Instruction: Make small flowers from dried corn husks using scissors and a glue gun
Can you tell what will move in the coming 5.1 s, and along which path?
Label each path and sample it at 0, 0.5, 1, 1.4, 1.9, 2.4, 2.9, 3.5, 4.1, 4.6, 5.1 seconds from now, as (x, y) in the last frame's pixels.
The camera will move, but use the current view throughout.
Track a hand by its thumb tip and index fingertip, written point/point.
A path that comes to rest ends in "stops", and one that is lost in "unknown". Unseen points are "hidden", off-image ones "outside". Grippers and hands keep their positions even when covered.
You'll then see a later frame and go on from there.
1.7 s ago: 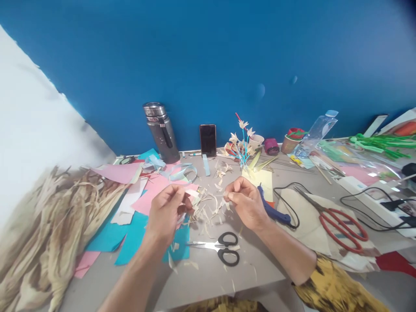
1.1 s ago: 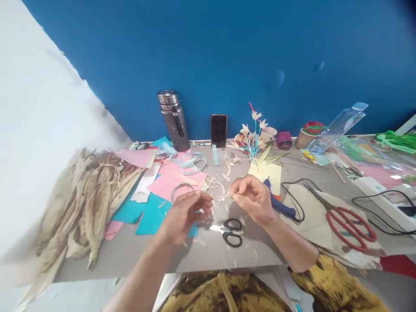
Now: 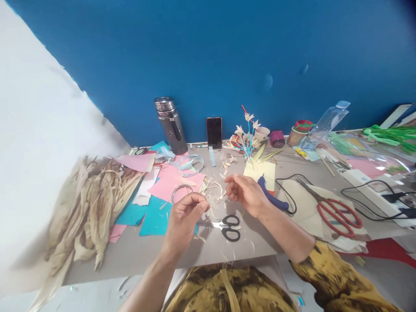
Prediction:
small corn husk flower: hidden (233, 187) (233, 187) (233, 187) (234, 178) (233, 167) (225, 178) (222, 182) (223, 194) (223, 191) (226, 192)
thin corn husk strip: (215, 204) (223, 214) (228, 219) (251, 204) (264, 204) (263, 202) (241, 190) (231, 186) (230, 193) (234, 193) (234, 197)
left hand: (206, 202)/(204, 208) (218, 212)/(215, 219) (223, 214)/(217, 222) (223, 199)/(223, 205) (235, 186)/(232, 189) (235, 178)/(232, 181) (229, 191)/(225, 190) (227, 195)/(223, 198) (232, 202)/(230, 203) (229, 201)/(227, 201) (231, 200)/(227, 202)
right hand: (232, 174)/(226, 183) (227, 214)/(222, 207) (231, 209)/(235, 220) (259, 203)/(258, 212) (275, 202)/(270, 213) (272, 197)/(268, 208) (247, 190)/(246, 198) (242, 188)/(237, 194) (242, 198)/(237, 206) (245, 197)/(242, 204) (244, 199)/(239, 206)

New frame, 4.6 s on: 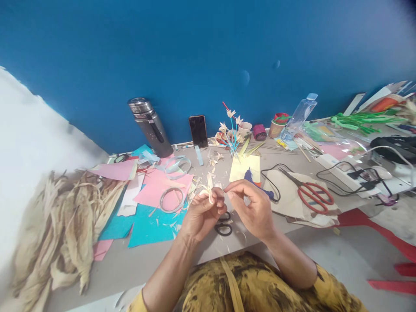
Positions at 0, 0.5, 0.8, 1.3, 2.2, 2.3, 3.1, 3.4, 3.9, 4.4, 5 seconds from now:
small corn husk flower: (210, 191) (213, 191) (212, 192) (218, 191) (224, 189) (224, 188) (227, 190) (228, 199) (231, 199) (237, 202) (232, 201)
left hand: (217, 199)/(215, 200) (218, 198)/(215, 201) (216, 199)/(211, 201) (220, 201)/(215, 202) (227, 201)/(220, 199) (226, 200)/(219, 200) (230, 203)/(221, 203) (229, 214)/(221, 210) (231, 213)/(224, 206) (234, 216)/(232, 204) (230, 210)/(226, 209)
right hand: (232, 193)/(229, 201) (231, 196)/(227, 203) (232, 199)/(224, 202) (232, 204)/(224, 197) (236, 196)/(237, 193) (237, 194)/(239, 191) (234, 196)/(237, 180) (235, 205)/(238, 185) (233, 211)/(236, 187) (235, 208)/(238, 185) (230, 207)/(234, 186)

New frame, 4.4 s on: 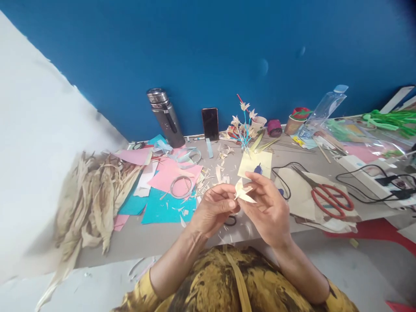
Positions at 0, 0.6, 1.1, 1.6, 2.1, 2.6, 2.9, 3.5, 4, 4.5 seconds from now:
small corn husk flower: (242, 192) (238, 191) (243, 182) (249, 181) (255, 181) (254, 186) (245, 189) (235, 181) (238, 183) (240, 184)
left hand: (239, 204)/(237, 194) (235, 199)/(231, 199) (231, 193)/(239, 192) (237, 193)/(245, 191) (238, 200)/(252, 193) (230, 195)/(238, 191) (241, 197)/(244, 200) (236, 188)/(234, 194) (240, 191)/(234, 199) (242, 192)/(235, 201)
right hand: (240, 197)/(246, 176) (235, 196)/(242, 177) (238, 190)/(245, 175) (246, 189)/(250, 175) (251, 187)/(255, 176) (252, 192)/(257, 178) (245, 195)/(252, 176) (255, 189)/(257, 175) (246, 189)/(249, 176) (248, 191)/(249, 178)

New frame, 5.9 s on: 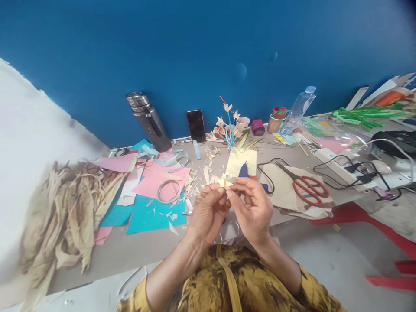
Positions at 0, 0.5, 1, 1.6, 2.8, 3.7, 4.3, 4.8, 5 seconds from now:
small corn husk flower: (224, 183) (226, 183) (235, 186) (237, 185) (199, 184) (204, 187) (208, 190) (211, 177) (210, 176)
left hand: (226, 188)/(219, 198) (225, 188)/(220, 192) (230, 190)/(235, 192) (235, 189)/(229, 192) (205, 189)/(201, 190) (207, 193)/(200, 188) (215, 197)/(206, 184) (216, 187)/(215, 176) (215, 186)/(215, 177)
right hand: (230, 191)/(236, 182) (232, 189)/(239, 180) (235, 189)/(242, 178) (236, 189)/(241, 179) (210, 190)/(206, 184) (215, 199)/(217, 172) (215, 201)/(213, 176) (211, 187)/(214, 165) (214, 186)/(212, 163)

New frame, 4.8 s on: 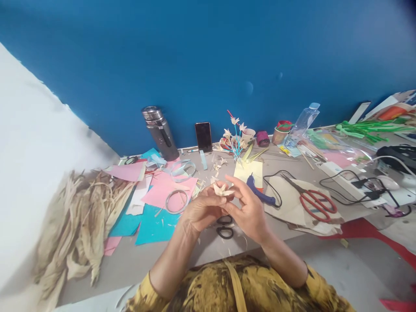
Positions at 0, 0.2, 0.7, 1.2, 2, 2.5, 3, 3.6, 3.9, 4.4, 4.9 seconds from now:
small corn husk flower: (222, 191) (222, 190) (222, 188) (218, 190) (225, 196) (222, 192) (221, 195) (221, 197) (225, 203) (231, 208) (225, 203)
left hand: (229, 202)/(226, 190) (228, 201)/(226, 191) (225, 196)/(219, 193) (222, 194)/(218, 198) (222, 199)/(221, 202) (224, 197)/(219, 194) (221, 198)/(218, 197) (225, 202)/(223, 199) (230, 206)/(227, 202) (232, 207)/(233, 207) (230, 208)/(225, 204)
right hand: (223, 201)/(225, 179) (225, 199)/(223, 177) (229, 192)/(227, 173) (231, 196)/(224, 179) (229, 197)/(230, 183) (232, 193)/(233, 183) (226, 198)/(229, 183) (228, 196)/(228, 187) (232, 199)/(227, 184) (232, 202)/(231, 189) (232, 195)/(229, 186)

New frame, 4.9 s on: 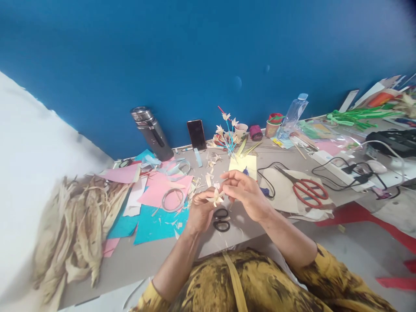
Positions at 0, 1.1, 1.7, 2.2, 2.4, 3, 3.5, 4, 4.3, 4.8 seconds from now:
small corn husk flower: (217, 198) (218, 193) (217, 195) (210, 187) (212, 188) (216, 188) (213, 191) (211, 197) (216, 191) (220, 197)
left hand: (222, 201)/(218, 199) (218, 196)/(218, 198) (219, 198)/(218, 197) (215, 193)/(213, 191) (216, 192)/(216, 189) (222, 192)/(221, 192) (222, 197)/(216, 193) (220, 200)/(219, 197) (220, 208)/(218, 192) (222, 203)/(219, 203)
right hand: (223, 188)/(221, 180) (224, 197)/(224, 181) (221, 194)/(222, 181) (222, 196)/(221, 190) (219, 196)/(219, 187) (220, 195)/(222, 186) (223, 198)/(222, 196) (218, 200)/(223, 188) (219, 200)/(224, 192) (221, 202)/(221, 189)

